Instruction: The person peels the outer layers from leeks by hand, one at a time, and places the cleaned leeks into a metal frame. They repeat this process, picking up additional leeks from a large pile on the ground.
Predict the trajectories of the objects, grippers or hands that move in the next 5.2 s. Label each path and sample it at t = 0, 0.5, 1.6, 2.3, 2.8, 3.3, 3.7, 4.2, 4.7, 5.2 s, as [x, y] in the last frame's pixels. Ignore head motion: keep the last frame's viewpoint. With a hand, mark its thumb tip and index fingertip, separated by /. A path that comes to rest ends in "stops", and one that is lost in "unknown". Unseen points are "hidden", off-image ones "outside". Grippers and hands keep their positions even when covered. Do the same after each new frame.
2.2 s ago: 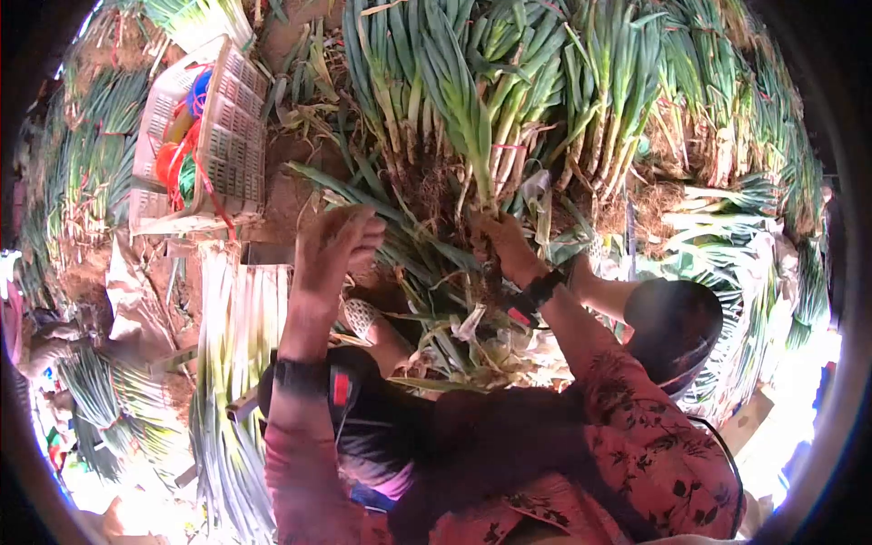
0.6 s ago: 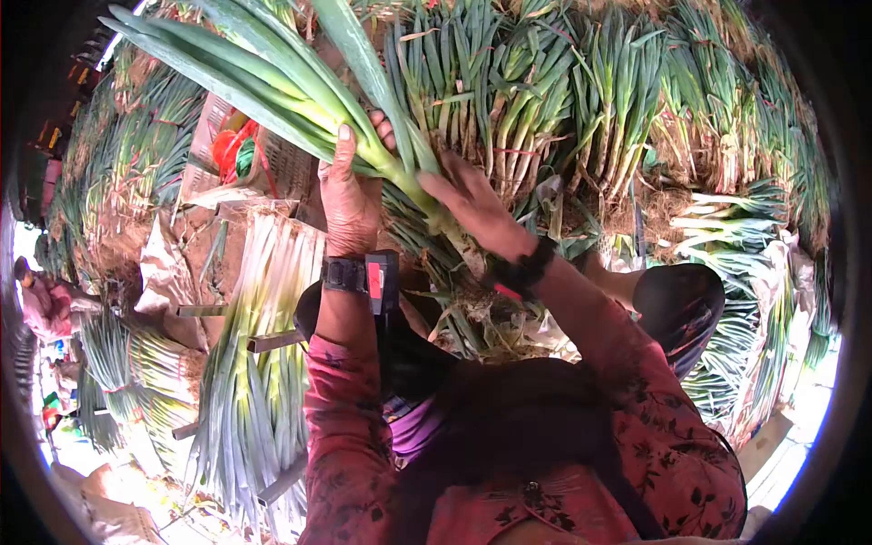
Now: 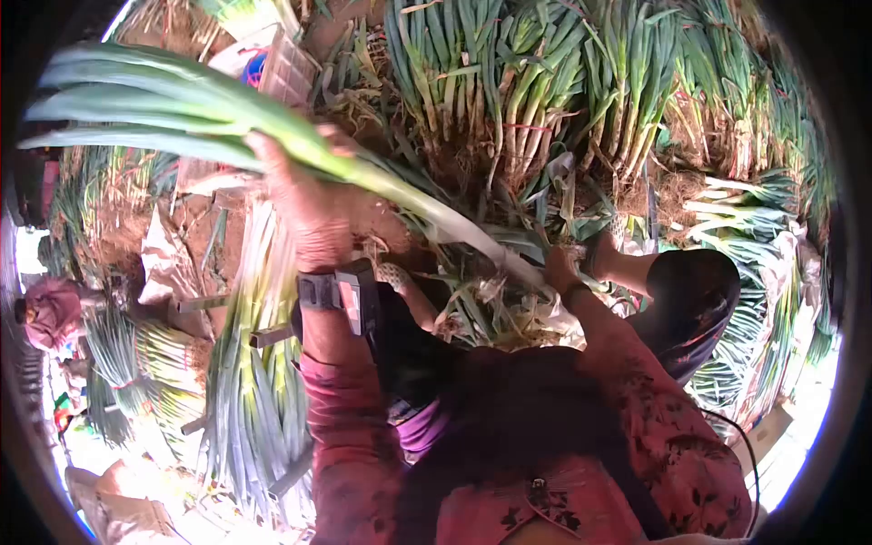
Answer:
large leek with long leaves: [334, 161] [353, 158] [290, 156] [294, 191] [270, 204] [287, 197] [254, 215] [275, 214] [393, 188] [278, 146]
left hand: [272, 138]/[319, 121] [280, 137]/[321, 120] [271, 147]/[291, 135] [220, 169]/[270, 133] [191, 187]/[229, 158] [201, 179]/[259, 161] [179, 206]/[224, 161] [201, 178]/[245, 155] [356, 127]/[371, 136] [247, 145]/[287, 121]
right hand: [539, 255]/[536, 241] [500, 217]/[502, 207] [409, 202]/[404, 180] [409, 255]/[396, 236] [476, 240]/[466, 213] [367, 216]/[367, 220] [499, 237]/[495, 232] [455, 306]/[446, 297] [585, 378]/[575, 352] [586, 223]/[587, 167]

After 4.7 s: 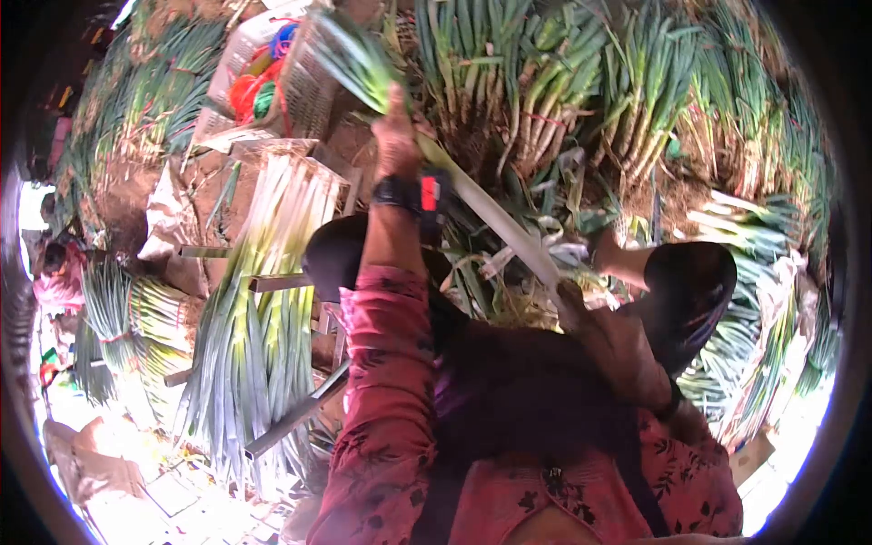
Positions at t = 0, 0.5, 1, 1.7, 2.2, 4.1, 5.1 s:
large leek with long leaves: [416, 136] [311, 87] [160, 289] [234, 305] [267, 310] [286, 305] [286, 305]
left hand: [384, 86]/[397, 98] [285, 81]/[324, 66] [128, 323]/[128, 280] [215, 309]/[225, 296] [282, 310]/[284, 303] [324, 325]/[310, 316] [309, 386]/[308, 387]
right hand: [586, 340]/[577, 313] [593, 184]/[596, 131] [271, 162]/[252, 154] [320, 226]/[312, 225] [315, 221]/[299, 223] [308, 278]/[303, 280] [320, 230]/[310, 232]

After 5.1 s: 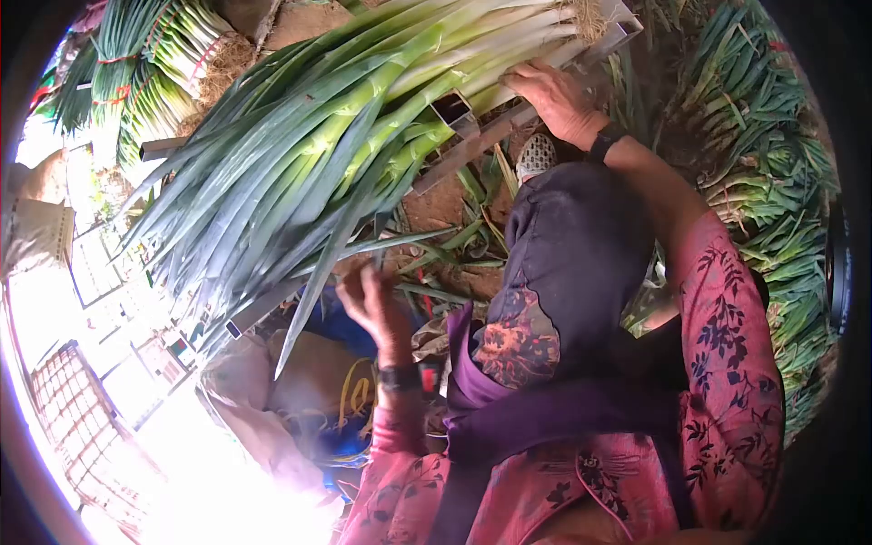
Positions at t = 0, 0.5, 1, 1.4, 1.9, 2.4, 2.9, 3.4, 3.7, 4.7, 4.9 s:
thick leek with bent leaves: hidden hidden hidden hidden hidden [732, 126] [729, 99] [722, 93] [717, 95] [777, 191] [773, 206]
left hand: [370, 270]/[361, 263] [215, 324]/[218, 310] [349, 309]/[353, 309] [397, 190]/[391, 151] [549, 62]/[542, 32] [756, 203]/[763, 187] [769, 230]/[775, 213] [768, 229]/[775, 208] [772, 226]/[772, 205] [718, 220]/[715, 219] [704, 230]/[697, 233]
right hand: [528, 92]/[511, 81] [528, 89]/[511, 78] [544, 90]/[530, 80] [570, 85]/[561, 79] [646, 239]/[647, 243] [697, 148]/[705, 136] [688, 104]/[686, 109] [689, 101]/[697, 109] [689, 109]/[688, 109] [728, 232]/[738, 214] [728, 239]/[724, 230]

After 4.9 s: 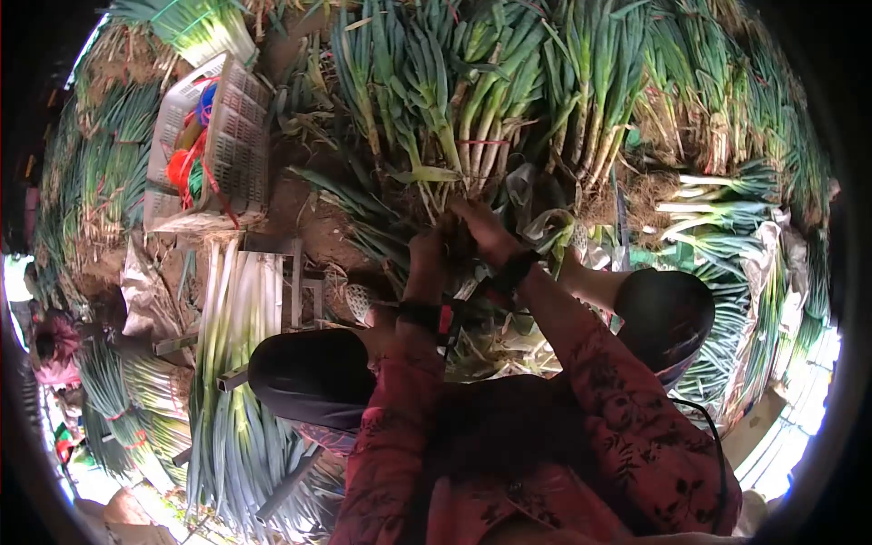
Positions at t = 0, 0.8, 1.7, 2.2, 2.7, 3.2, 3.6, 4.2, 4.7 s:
thick leek with bent leaves: [441, 125] [464, 171] [479, 265] [372, 154] [212, 215] [243, 238] [233, 262] [230, 242] [221, 251]
thin leek: [409, 143] [377, 143] [353, 183] stops
left hand: [449, 224]/[456, 229] [399, 209]/[402, 216] [465, 219]/[465, 214] [341, 164]/[373, 120] [135, 233]/[166, 174] [177, 215]/[194, 193] [183, 215]/[198, 210] [171, 229]/[176, 223] [184, 218]/[186, 219]
right hand: [453, 209]/[444, 209] [491, 285]/[488, 283] [575, 395]/[577, 380] [484, 247]/[483, 217] [546, 283]/[545, 268] [416, 290]/[405, 268] [387, 352]/[383, 341] [452, 338]/[441, 310] [413, 296]/[408, 292]

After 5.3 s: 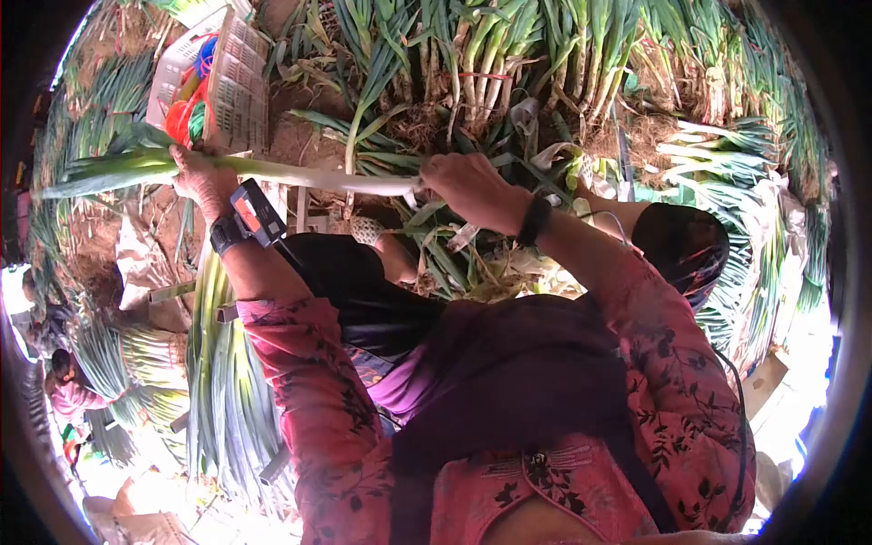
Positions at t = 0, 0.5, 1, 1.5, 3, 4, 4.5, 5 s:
thick leek with bent leaves: [232, 166] [230, 158] [207, 179] [188, 162] [190, 318] [202, 281] hidden hidden
left hand: [173, 143]/[182, 144] [145, 170]/[167, 148] [140, 183]/[166, 156] [153, 169]/[184, 144] [191, 318]/[187, 325] [204, 311]/[200, 300] [216, 208]/[213, 189] [236, 111]/[257, 106]
right hand: [433, 191]/[432, 181] [475, 186]/[465, 154] [517, 229]/[511, 228] [459, 143]/[450, 121] [200, 215]/[192, 223] [212, 211]/[211, 212] [192, 184]/[185, 177] [378, 142]/[378, 140]

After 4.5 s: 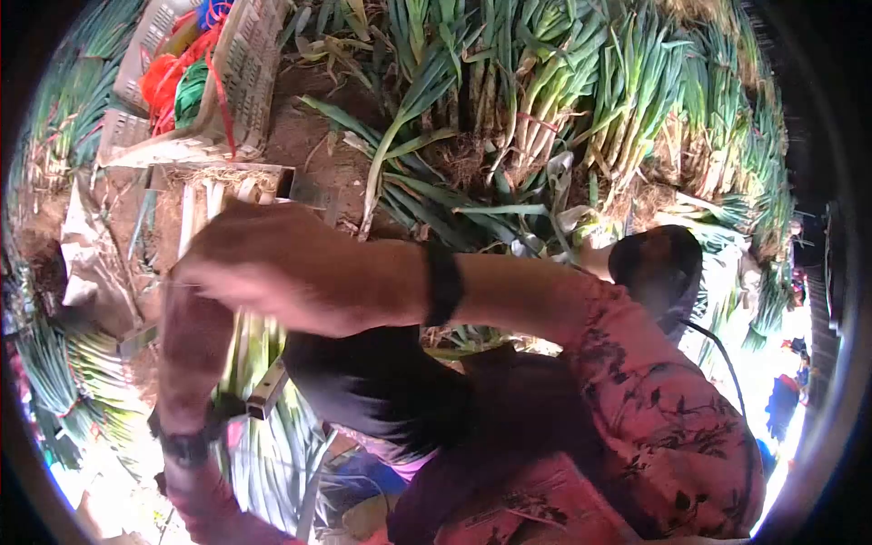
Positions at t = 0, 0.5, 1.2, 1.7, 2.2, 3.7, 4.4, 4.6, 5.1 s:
thin leek: [392, 131] [392, 131] [414, 114] [502, 151] [588, 154] [507, 109] [395, 90] [208, 118] [349, 94]
left hand: [236, 298]/[227, 264] [315, 169]/[341, 158] [321, 146]/[348, 135] [531, 143]/[512, 126] [619, 149]/[615, 127] [535, 80]/[506, 73] [395, 71]/[386, 70] [227, 87]/[220, 84] [332, 61]/[326, 66]
right hand: [221, 300]/[205, 285] [413, 182]/[411, 178] [395, 126]/[386, 121] [533, 185]/[507, 162] [532, 198]/[529, 190] [560, 308]/[560, 288] [524, 310]/[535, 284] [572, 352]/[571, 334] [502, 274]/[507, 252]

